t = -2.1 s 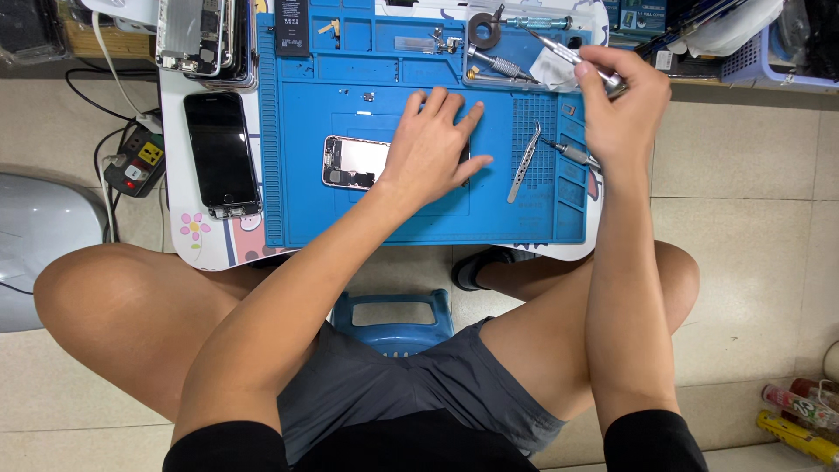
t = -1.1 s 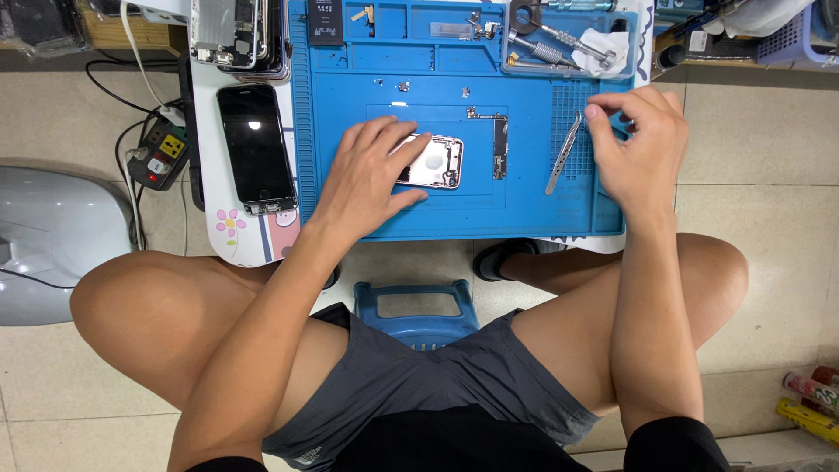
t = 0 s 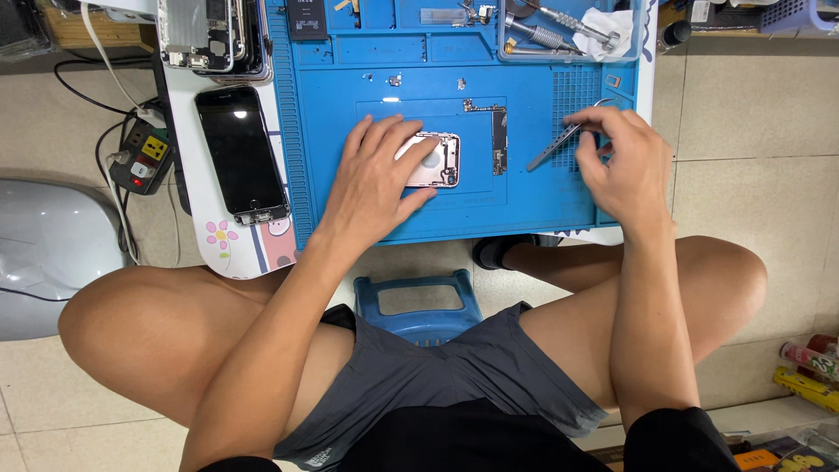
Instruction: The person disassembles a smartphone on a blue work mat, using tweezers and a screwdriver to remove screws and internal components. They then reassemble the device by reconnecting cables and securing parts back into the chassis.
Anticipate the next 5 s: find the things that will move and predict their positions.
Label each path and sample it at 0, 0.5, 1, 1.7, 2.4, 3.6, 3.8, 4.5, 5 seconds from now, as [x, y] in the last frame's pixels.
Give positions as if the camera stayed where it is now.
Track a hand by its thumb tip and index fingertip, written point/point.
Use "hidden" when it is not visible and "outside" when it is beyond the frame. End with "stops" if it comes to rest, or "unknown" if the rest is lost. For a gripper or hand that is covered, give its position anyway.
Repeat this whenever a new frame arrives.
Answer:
curved metal tweezers: [558, 142] [599, 119] [568, 130] [538, 160] [508, 166] [504, 207] stops
left hand: [430, 191]/[435, 144] [428, 193]/[434, 144] [427, 193]/[433, 144] [439, 166]/[445, 156] [442, 167]/[442, 174] [447, 177]/[449, 177] stops
right hand: [586, 133]/[572, 123] [580, 110]/[565, 108] [550, 118]/[542, 112] [511, 157]/[499, 155] [485, 168]/[471, 168] [486, 195]/[474, 200] [487, 195]/[474, 199] [488, 197]/[473, 200] [483, 192]/[470, 201]

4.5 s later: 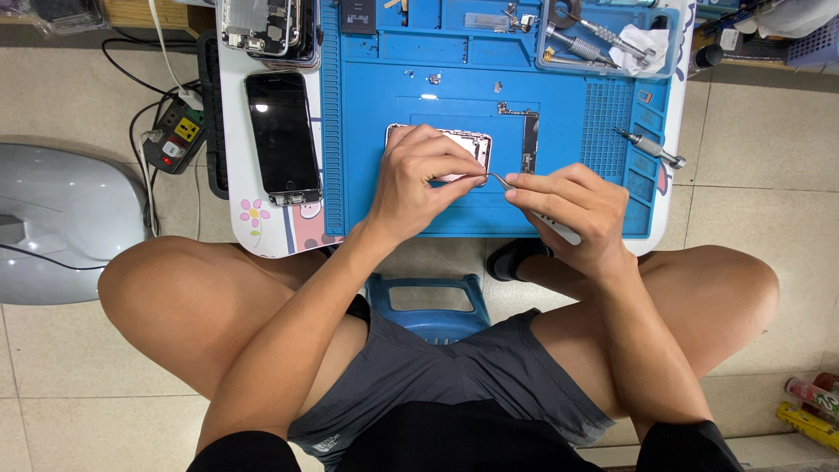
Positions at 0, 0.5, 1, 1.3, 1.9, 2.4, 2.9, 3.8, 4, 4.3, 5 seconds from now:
rose-gold phone chassis: [439, 155] [439, 155] [439, 157] [437, 155] [421, 155] [418, 158] [428, 124] [463, 115] [463, 118] [468, 124] [469, 123]
curved metal tweezers: [535, 207] [532, 205] [538, 177] [534, 164] [543, 160] [539, 157] [534, 161] [548, 167] [546, 168] [544, 169] [529, 175]
left hand: [481, 174]/[483, 176] [478, 173]/[480, 175] [447, 187]/[448, 141] [409, 183]/[421, 132] [395, 186]/[405, 131] [395, 185]/[412, 124] [403, 114]/[404, 53] [469, 134]/[460, 81] [478, 158]/[456, 84] [472, 162]/[466, 103] [473, 152]/[459, 151]
right hand: [520, 195]/[506, 196] [516, 189]/[503, 196] [511, 173]/[508, 173] [513, 165]/[508, 158] [520, 160]/[520, 151] [514, 159]/[517, 150] [509, 160]/[507, 156] [522, 166]/[520, 163] [521, 167]/[519, 164] [520, 166]/[518, 163] [512, 174]/[508, 163]

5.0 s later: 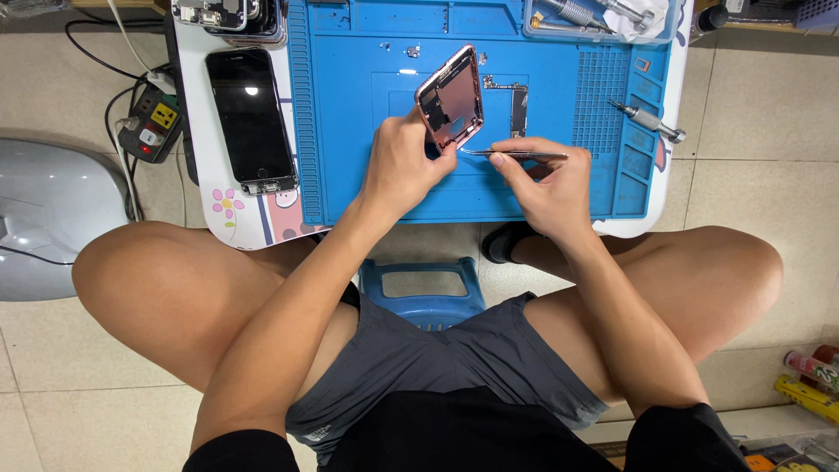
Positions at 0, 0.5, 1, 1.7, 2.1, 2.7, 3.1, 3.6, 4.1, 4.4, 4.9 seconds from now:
curved metal tweezers: [515, 155] [508, 155] [506, 155] [505, 156] [504, 156] [504, 154] [510, 153] [589, 101] [577, 100] stops
silver precision screwdriver with thick grip: [648, 121] [648, 121] [648, 121] [648, 121] [648, 121] [648, 121] [648, 121] [648, 121] [649, 120] [652, 118] [605, 130]
left hand: [456, 131]/[440, 131] [464, 138]/[442, 137] [464, 138]/[446, 135] [462, 138]/[447, 134] [461, 139]/[446, 136] [462, 139]/[447, 135] [460, 139]/[447, 135] [452, 143]/[457, 115] [452, 144]/[452, 128] stops
right hand: [497, 154]/[493, 143] [493, 154]/[486, 145] [489, 154]/[483, 147] [489, 154]/[483, 147] [489, 155]/[482, 149] [489, 154]/[482, 147] [493, 149]/[488, 144] [574, 109]/[583, 80] [662, 133]/[665, 117] [665, 143]/[667, 134] [648, 122]/[643, 111]

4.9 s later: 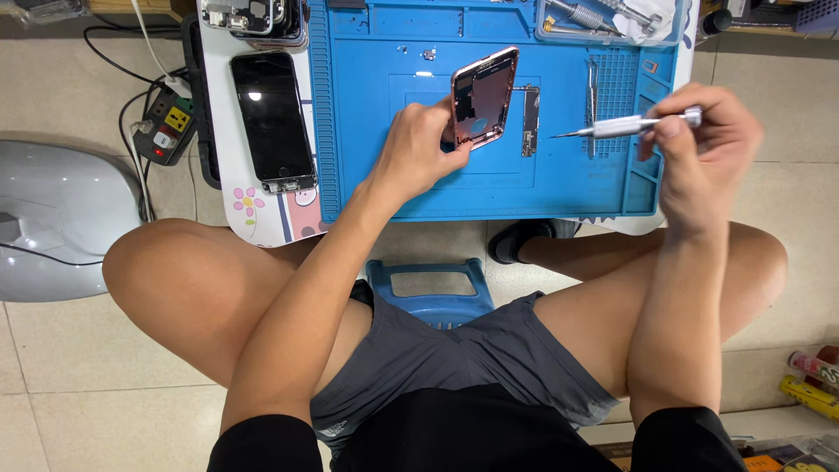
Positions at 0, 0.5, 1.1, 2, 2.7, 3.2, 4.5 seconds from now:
silver precision screwdriver with thick grip: [624, 126] [496, 148] [482, 125] [487, 124] [488, 127] [487, 127] [472, 140]
right hand: [664, 119]/[658, 110] [502, 138]/[513, 137] [494, 117]/[506, 113] [495, 117]/[509, 114] [496, 118]/[509, 116] [496, 117]/[510, 117] [506, 115]/[515, 117]

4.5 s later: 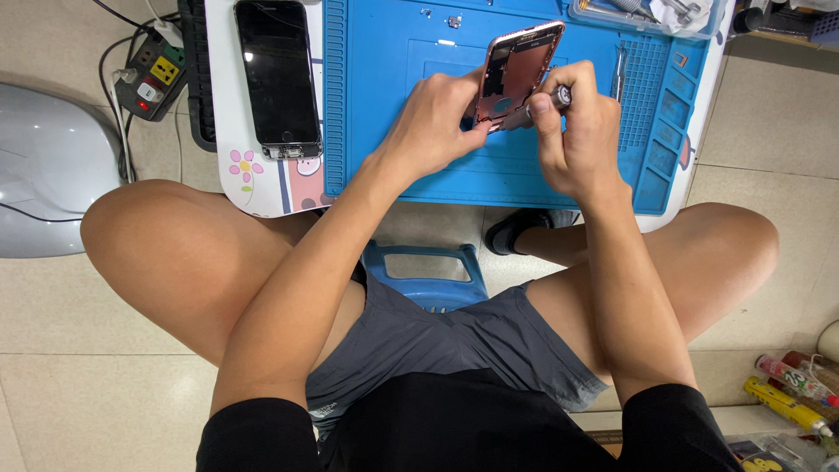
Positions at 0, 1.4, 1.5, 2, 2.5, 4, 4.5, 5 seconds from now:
silver precision screwdriver with thick grip: [527, 114] [518, 120] [517, 120] [512, 123] [513, 123] [520, 118] [526, 115] [538, 112]
left hand: [486, 121]/[490, 105] [484, 119]/[473, 108] [484, 120]/[475, 108] stops
right hand: [539, 95]/[545, 98] [533, 113]/[538, 108] [530, 114]/[536, 110] [526, 117]/[531, 113] [525, 115]/[528, 114] [512, 110]/[538, 109] [513, 106]/[542, 109] [537, 93]/[569, 105]

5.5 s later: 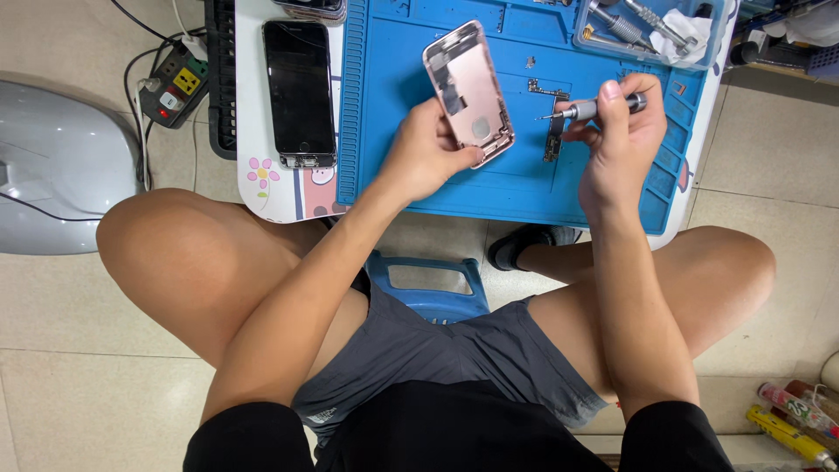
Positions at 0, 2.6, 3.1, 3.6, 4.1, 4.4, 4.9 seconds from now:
rose-gold phone chassis: [469, 94] [434, 129] stops
silver precision screwdriver with thick grip: [587, 109] [575, 107] [593, 103] [605, 112] [602, 118] [604, 121] [607, 123]
left hand: [483, 156]/[475, 117] [639, 317]/[630, 300] [499, 134]/[480, 149] [533, 143]/[521, 150] [534, 136]/[539, 113] [535, 139]/[542, 121] [534, 136]/[541, 127]
right hand: [609, 85]/[618, 96] [589, 84]/[601, 97] [610, 85]/[619, 75] [636, 85]/[600, 97] [587, 103]/[577, 111] [582, 108]/[573, 116] [584, 111]/[576, 117]

